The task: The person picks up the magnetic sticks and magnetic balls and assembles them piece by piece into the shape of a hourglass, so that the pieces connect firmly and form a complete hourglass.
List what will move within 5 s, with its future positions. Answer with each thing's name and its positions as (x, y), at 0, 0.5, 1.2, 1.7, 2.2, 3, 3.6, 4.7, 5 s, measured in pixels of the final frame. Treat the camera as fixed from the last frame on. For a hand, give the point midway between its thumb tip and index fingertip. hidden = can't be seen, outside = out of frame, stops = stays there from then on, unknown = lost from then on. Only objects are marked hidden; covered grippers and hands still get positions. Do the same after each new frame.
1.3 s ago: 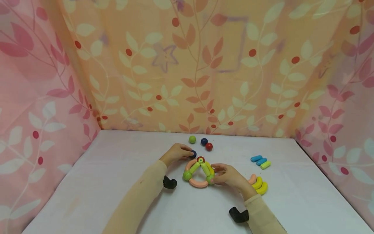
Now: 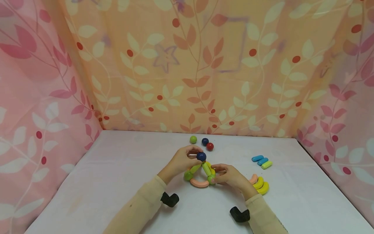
left hand: (202, 158) (202, 161) (188, 168) stops
right hand: (210, 175) (210, 175) (209, 174) (217, 169) (238, 164) (260, 162) (272, 163) (269, 165) (270, 165)

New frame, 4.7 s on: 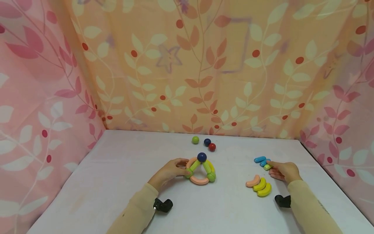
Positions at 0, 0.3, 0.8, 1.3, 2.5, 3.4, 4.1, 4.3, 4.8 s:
light green magnetic stick: (268, 167) (269, 167) (259, 159) (229, 151) (209, 148) stops
right hand: (271, 166) (273, 167) (261, 159) (230, 149) (210, 147) (213, 160) (212, 173) stops

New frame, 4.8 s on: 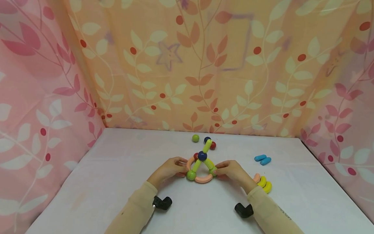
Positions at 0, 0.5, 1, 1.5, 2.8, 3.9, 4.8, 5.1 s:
light green magnetic stick: (207, 146) (205, 145) (203, 144) (201, 145) stops
right hand: (213, 171) (216, 166) (214, 165) (212, 171) (211, 174) (270, 159) stops

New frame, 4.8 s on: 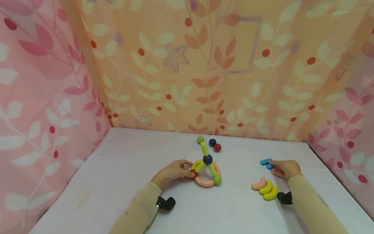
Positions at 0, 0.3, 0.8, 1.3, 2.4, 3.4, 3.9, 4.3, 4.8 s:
light blue magnetic stick: (271, 166) (272, 166) (243, 154) (219, 150) (213, 150) stops
red magnetic ball: (217, 148) (217, 148) (217, 148) (217, 148) (217, 148) (217, 148) (218, 149) (221, 146) (222, 139)
right hand: (275, 166) (275, 165) (244, 154) (220, 148) (217, 171) (222, 146) (217, 146) (220, 143) (222, 136)

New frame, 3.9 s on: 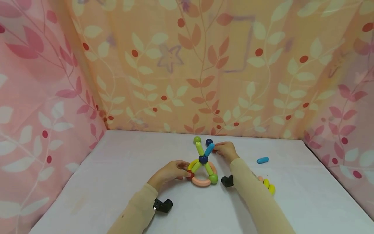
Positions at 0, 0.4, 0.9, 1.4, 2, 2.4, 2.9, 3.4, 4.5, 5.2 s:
red magnetic ball: (214, 149) (217, 146) (218, 138) (216, 140) stops
right hand: (214, 146) (217, 143) (218, 136) (214, 137) (214, 138) (214, 138) (216, 166) (213, 176) (212, 142) (207, 145)

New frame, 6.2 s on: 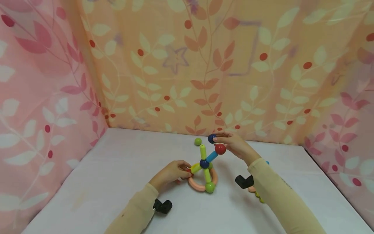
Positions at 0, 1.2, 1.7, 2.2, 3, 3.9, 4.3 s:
light blue magnetic stick: (212, 157) (216, 163) (216, 163) (216, 163) (217, 170) (219, 161) (217, 157)
red magnetic ball: (220, 149) (227, 156) (227, 156) (227, 156) (225, 174) (232, 158) (229, 150)
dark blue magnetic ball: (212, 138) (204, 139) stops
left hand: (191, 173) (192, 173) (191, 173) (191, 173) (198, 154) (203, 154) (204, 154)
right hand: (213, 137) (203, 138) (202, 139) (206, 141) (215, 174) (221, 158) (220, 152)

